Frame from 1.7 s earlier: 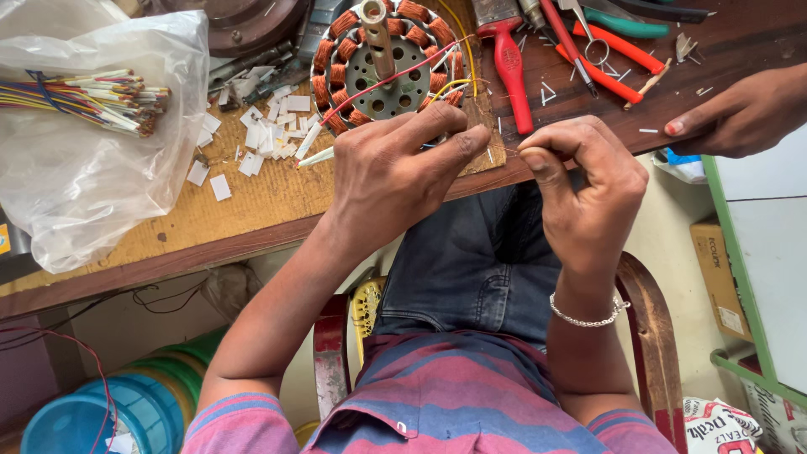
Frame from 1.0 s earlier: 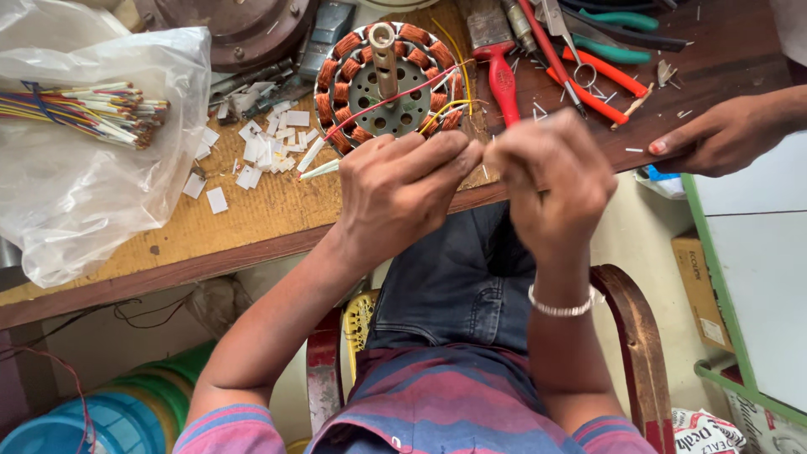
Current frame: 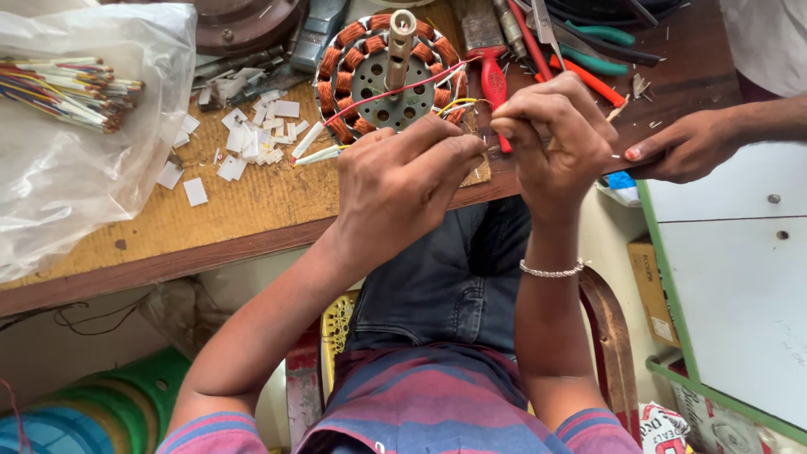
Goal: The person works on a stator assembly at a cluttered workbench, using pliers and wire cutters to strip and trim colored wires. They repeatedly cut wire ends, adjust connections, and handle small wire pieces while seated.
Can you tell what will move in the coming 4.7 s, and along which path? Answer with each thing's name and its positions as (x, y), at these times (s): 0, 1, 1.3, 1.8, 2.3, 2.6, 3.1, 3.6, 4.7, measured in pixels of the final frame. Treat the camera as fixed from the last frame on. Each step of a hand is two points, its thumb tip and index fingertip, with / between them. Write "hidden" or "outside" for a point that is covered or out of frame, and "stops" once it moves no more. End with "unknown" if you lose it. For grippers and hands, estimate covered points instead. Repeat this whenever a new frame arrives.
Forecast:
left hand: (480, 157)/(478, 145) (473, 148)/(473, 128) (467, 153)/(475, 125) (465, 143)/(466, 125) (474, 151)/(473, 134) (473, 148)/(474, 126) (464, 154)/(469, 127) (459, 152)/(465, 127) (461, 151)/(462, 131)
right hand: (486, 116)/(506, 106) (463, 135)/(477, 132) (476, 107)/(493, 105) (461, 108)/(475, 104) (461, 112)/(480, 99) (466, 125)/(478, 120) (463, 150)/(480, 138) (469, 124)/(486, 117) (464, 165)/(496, 128)

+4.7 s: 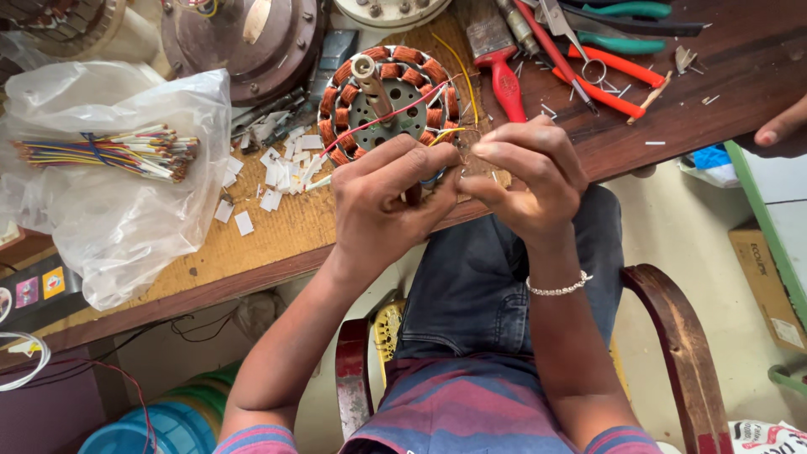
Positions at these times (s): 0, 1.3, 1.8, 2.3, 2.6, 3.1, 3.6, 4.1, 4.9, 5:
blue stator lead wire: hidden hidden hidden (447, 173) (447, 179) (444, 179) (444, 178) (442, 185) (445, 189) (441, 192)
left hand: (456, 174)/(455, 156) (465, 169)/(465, 150) (463, 175)/(459, 162) (463, 172)/(461, 153) (469, 177)/(466, 154) (466, 173)/(462, 160) (464, 174)/(463, 162) (466, 182)/(460, 167) (472, 185)/(468, 169) (466, 190)/(465, 173)
right hand: (461, 186)/(490, 152) (515, 150)/(476, 158) (465, 162)/(481, 156) (468, 165)/(491, 146) (486, 160)/(481, 160) (468, 169)/(488, 159) (500, 150)/(496, 133) (492, 167)/(483, 189) (572, 116)/(533, 133) (603, 78)/(585, 89)

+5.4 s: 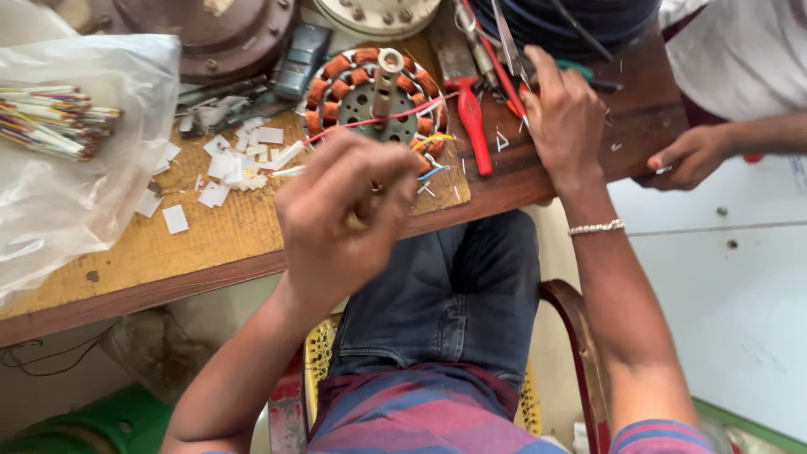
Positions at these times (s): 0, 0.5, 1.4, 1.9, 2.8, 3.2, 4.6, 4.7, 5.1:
steel scissors: (512, 57) (513, 254) (510, 301) (588, 235) (532, 221) (493, 264) (483, 210) (506, 208) (488, 200)
left hand: (410, 169)/(414, 158) (455, 276)/(468, 203) (504, 303)/(512, 299) (315, 98)/(317, 79) (452, 231)/(443, 181) (467, 208)/(464, 185) (468, 164)/(463, 136) (467, 165)/(468, 136) (469, 162)/(477, 140)
right hand: (526, 90)/(532, 48) (552, 240)/(557, 235) (500, 378)/(471, 359) (559, 329)/(514, 276) (504, 308)/(484, 274) (469, 355)/(451, 286) (460, 314)/(446, 238) (474, 307)/(462, 237) (454, 300)/(459, 219)

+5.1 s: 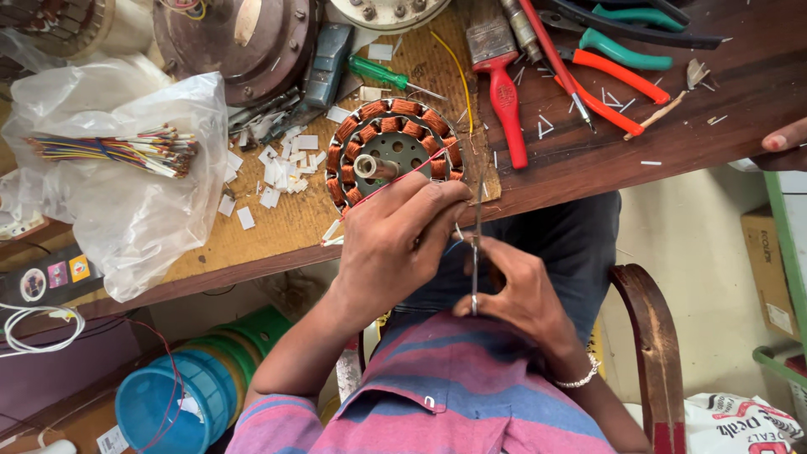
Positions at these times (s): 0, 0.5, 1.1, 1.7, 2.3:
steel scissors: (477, 242) (469, 227) (523, 229) (486, 195) (486, 192)
left hand: (457, 209)/(463, 193) (444, 211)/(455, 193) (455, 195)/(441, 150) (451, 170)/(447, 153) (446, 168)/(447, 155)
right hand: (452, 310)/(469, 233) (447, 283)/(474, 205) (474, 283)/(492, 226) (483, 271)/(491, 200) (490, 258)/(497, 195)

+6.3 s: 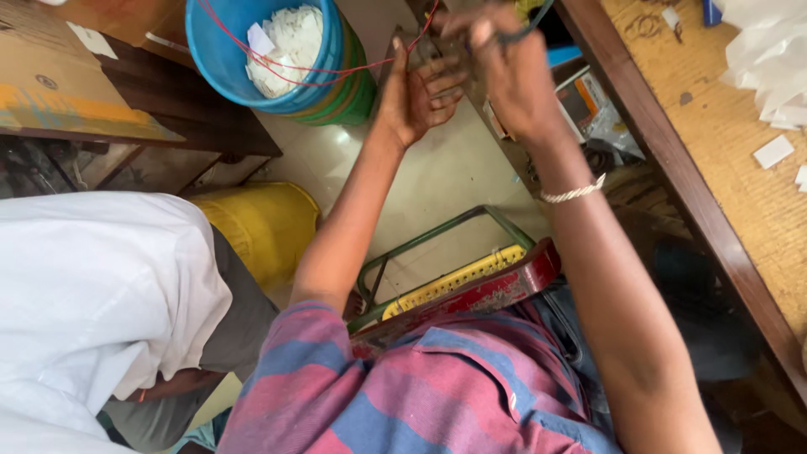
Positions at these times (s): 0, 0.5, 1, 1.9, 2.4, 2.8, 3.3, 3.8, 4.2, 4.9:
grey-blue test cable with clip leads: (530, 25) (443, 96) (527, 149) outside (755, 215) (708, 283) (711, 237) stops
right hand: (473, 29)/(454, 36) (458, 123)/(455, 140) (565, 188)/(535, 177) outside outside outside outside outside/(771, 429) outside (720, 401)/(737, 400)

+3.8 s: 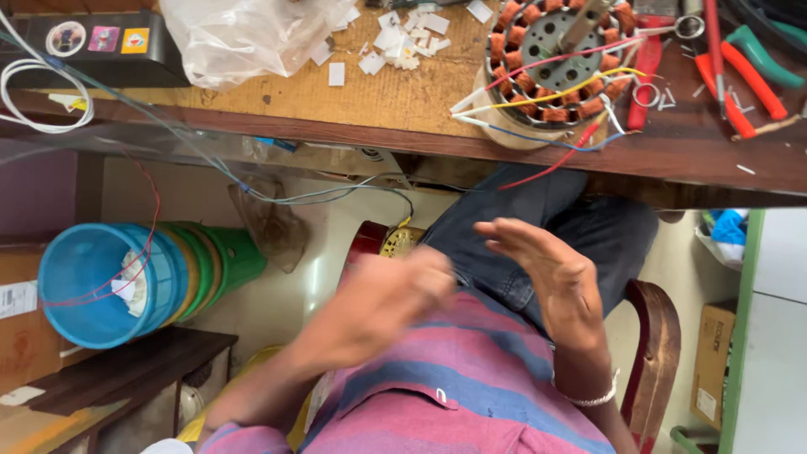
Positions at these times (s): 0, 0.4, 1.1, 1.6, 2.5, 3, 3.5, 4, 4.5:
grey-blue test cable with clip leads: (258, 197) (258, 197) (258, 197) (258, 197) (258, 197) (258, 197) (258, 197) (258, 197) (274, 214)
left hand: (428, 300)/(422, 301) (461, 292)/(464, 286) (463, 230)/(467, 218) (461, 229)/(460, 230) (464, 204)/(444, 215) (458, 220)/(448, 222) (454, 245)/(439, 234) (455, 250)/(445, 233) (449, 167)/(449, 159)
right hand: (564, 269)/(501, 228) (712, 212)/(673, 169) (467, 244)/(477, 229) (462, 237)/(478, 225) (459, 222)/(471, 217) (465, 237)/(471, 218) (464, 238)/(457, 258) (462, 245)/(447, 268) (511, 166)/(499, 161)

